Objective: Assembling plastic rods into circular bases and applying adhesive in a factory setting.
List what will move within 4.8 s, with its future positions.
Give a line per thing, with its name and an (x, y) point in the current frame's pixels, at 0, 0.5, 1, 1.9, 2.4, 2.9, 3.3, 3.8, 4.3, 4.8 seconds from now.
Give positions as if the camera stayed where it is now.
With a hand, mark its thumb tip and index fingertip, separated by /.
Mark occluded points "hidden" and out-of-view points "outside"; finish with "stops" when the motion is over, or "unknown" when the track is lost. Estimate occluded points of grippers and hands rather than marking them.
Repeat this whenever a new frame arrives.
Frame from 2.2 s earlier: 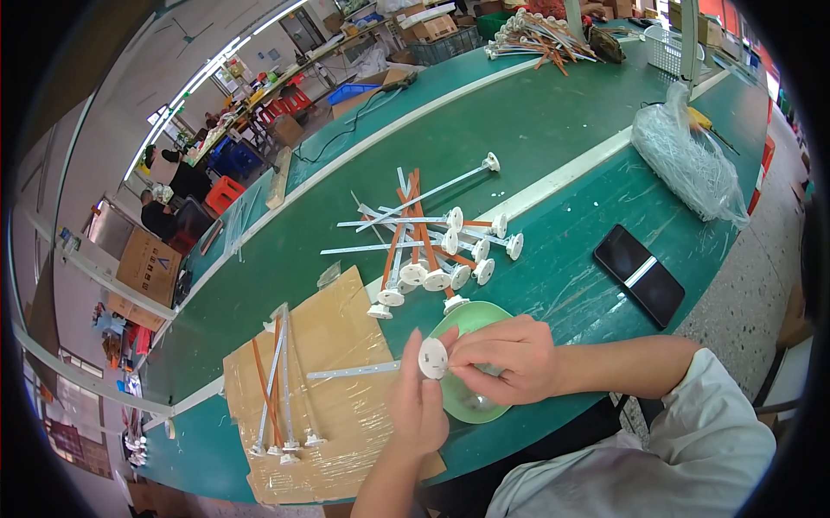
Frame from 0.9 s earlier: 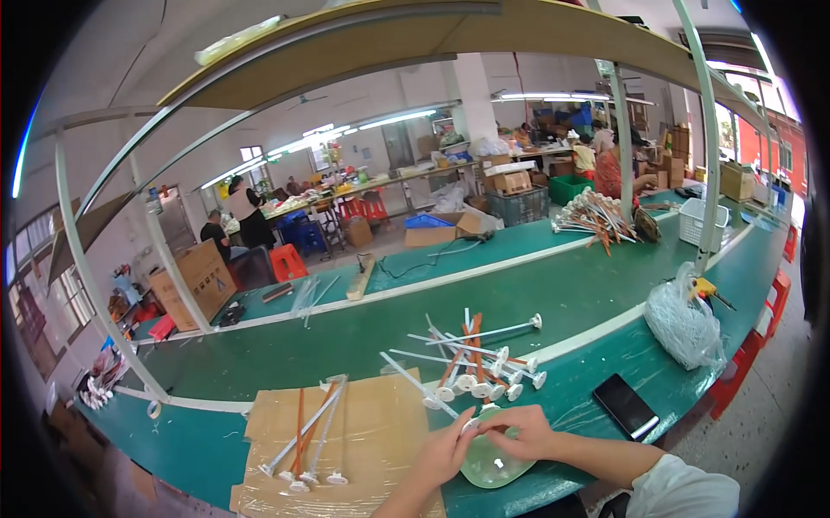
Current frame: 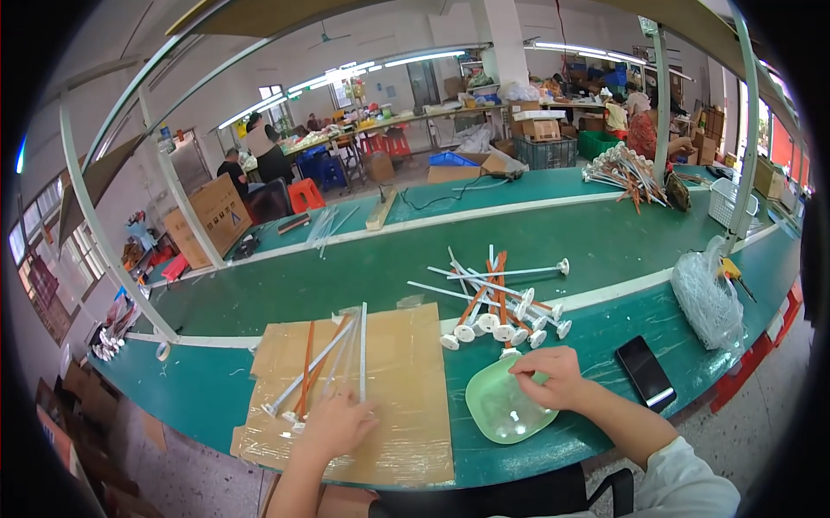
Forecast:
white LED strip with round base: (508, 272) (508, 272) (508, 272) (508, 272) (508, 272) (508, 272) (492, 275) (543, 283) (460, 345) (467, 334)
left hand: (375, 423)/(373, 408) (239, 398)/(241, 390) (251, 380)/(245, 353) unknown
right hand: (522, 375)/(516, 372) (547, 346)/(543, 342) (527, 376)/(525, 373) (533, 375)/(530, 371) (537, 372)/(532, 371) (533, 274)/(526, 270) (538, 275)/(532, 264) (528, 336)/(528, 329) (512, 392)/(518, 372) (515, 385)/(518, 373)

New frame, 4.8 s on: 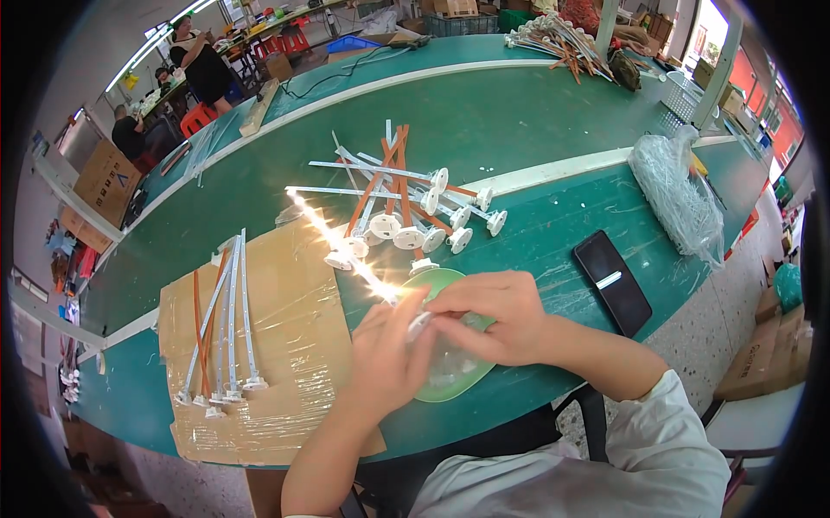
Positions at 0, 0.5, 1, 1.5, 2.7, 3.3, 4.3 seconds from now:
white LED strip with round base: (353, 259) (311, 239) (345, 260) (353, 265) (365, 259) (370, 259) (349, 258)
left hand: (427, 331)/(427, 288) (397, 301)/(390, 270) (415, 311)/(408, 294) (410, 320)/(402, 297) (424, 328)/(415, 301) (420, 336)/(407, 302) (408, 322)/(391, 294)
right hand: (439, 325)/(441, 309) (435, 322)/(436, 303) (448, 373)/(436, 364) (436, 342)/(435, 335) (437, 327)/(435, 321) (435, 336)/(436, 326) (440, 319)/(436, 313)

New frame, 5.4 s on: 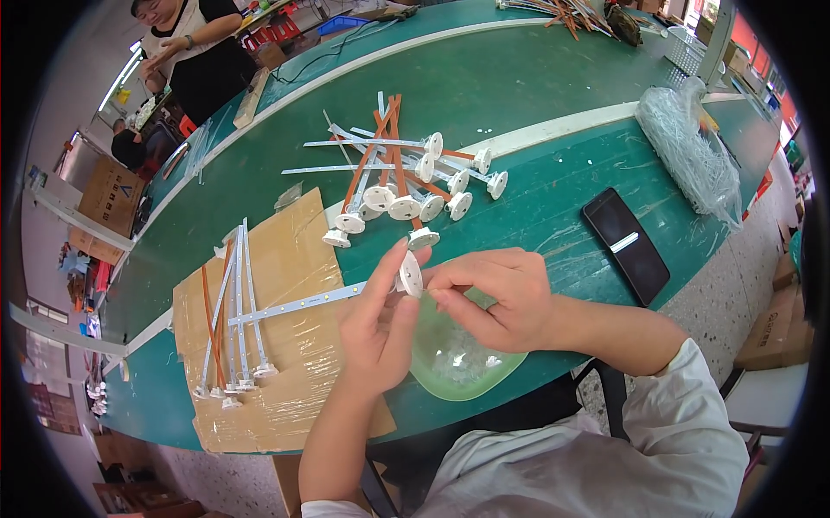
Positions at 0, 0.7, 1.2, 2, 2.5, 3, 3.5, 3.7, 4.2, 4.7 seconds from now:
white LED strip with round base: (322, 298) (312, 311) (298, 223) (250, 296) (245, 302) stops
white LED strip with round base: (370, 142) (370, 142) (370, 142) (366, 139) (430, 158) (354, 222) (338, 232) (331, 238) (358, 193) (338, 206)
left hand: (411, 296)/(400, 238) (425, 305)/(419, 250) (417, 283)/(400, 243) (334, 286)/(312, 291) (445, 307)/(422, 255) (457, 299)/(440, 258) (452, 297)/(430, 254) (450, 294)/(424, 252) (446, 286)/(437, 247) (416, 284)/(420, 258)
right hand: (443, 290)/(438, 284) (445, 289)/(440, 283) (447, 263)/(428, 263) (413, 146)/(422, 133) (462, 214)/(472, 215) (471, 242)/(461, 237) (450, 290)/(444, 271) (446, 284)/(434, 266) (452, 273)/(446, 261) (446, 304)/(449, 279)

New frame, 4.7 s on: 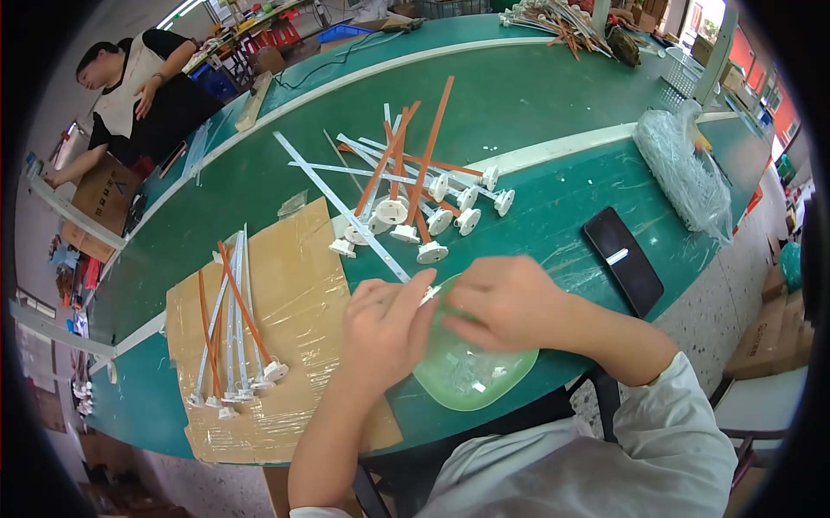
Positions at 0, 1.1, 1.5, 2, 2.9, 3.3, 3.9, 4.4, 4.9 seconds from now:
white LED strip with round base: (351, 218) (355, 240) (343, 243) (337, 245) (366, 241) (343, 251) (364, 244) (362, 246) (358, 256)
left hand: (427, 299)/(434, 273) (431, 304)/(425, 273) (415, 297)/(404, 271) (408, 288)/(394, 265) (427, 311)/(417, 286) (418, 308)/(408, 284) (429, 318)/(417, 294) (425, 315)/(407, 290) (428, 324)/(413, 298)
right hand: (456, 318)/(460, 294) (473, 367)/(450, 358) (461, 354)/(447, 352) (452, 333)/(441, 322) (451, 323)/(454, 314) (455, 318)/(445, 306) (450, 323)/(447, 313) (455, 318)/(449, 310) (461, 319)/(458, 310)

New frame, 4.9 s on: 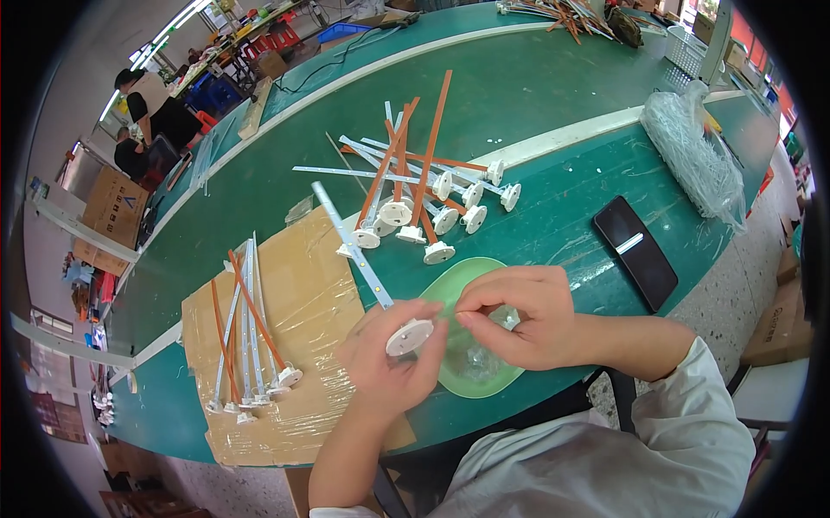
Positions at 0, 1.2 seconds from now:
white LED strip with round base: (361, 260) (364, 310)
left hand: (434, 324)/(417, 300) (434, 331)/(426, 279)

